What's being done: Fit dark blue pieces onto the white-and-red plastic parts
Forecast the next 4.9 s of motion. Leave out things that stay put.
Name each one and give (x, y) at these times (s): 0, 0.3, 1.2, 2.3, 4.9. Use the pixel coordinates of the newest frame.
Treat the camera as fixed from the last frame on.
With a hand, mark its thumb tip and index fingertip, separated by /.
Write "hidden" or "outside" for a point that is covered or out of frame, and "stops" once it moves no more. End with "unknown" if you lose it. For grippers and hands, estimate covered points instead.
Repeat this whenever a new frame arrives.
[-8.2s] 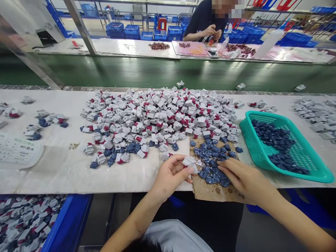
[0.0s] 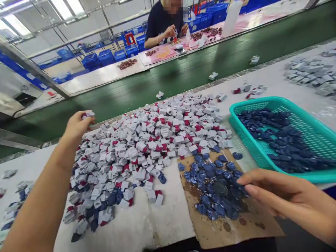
white plastic part: (89, 114) (78, 152) (172, 200) (207, 223) hidden
white plastic part: (160, 95) (160, 95) (160, 95) (160, 95) (77, 118)
dark blue plastic piece: hidden hidden (223, 192) (210, 242) hidden
left hand: (94, 117)/(92, 114) (89, 160)/(85, 153) (172, 219)/(168, 206) outside/(196, 239) (87, 119)/(78, 116)

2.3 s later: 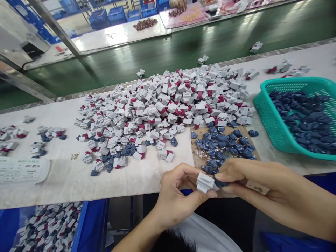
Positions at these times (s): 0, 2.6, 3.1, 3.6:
white plastic part: (141, 73) (88, 76) (123, 123) (186, 164)
left hand: (224, 201)/(206, 180) (100, 77)/(91, 71) (132, 119)/(126, 118) (197, 168)/(189, 162)
right hand: (225, 185)/(225, 191) (254, 156)/(247, 148) unknown

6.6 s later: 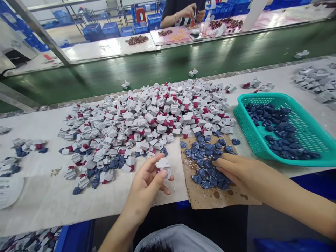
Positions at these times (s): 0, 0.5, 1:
white plastic part: (164, 167) (177, 173) (187, 183)
left hand: (168, 168)/(164, 155) (181, 182)/(171, 171) (192, 194)/(184, 180)

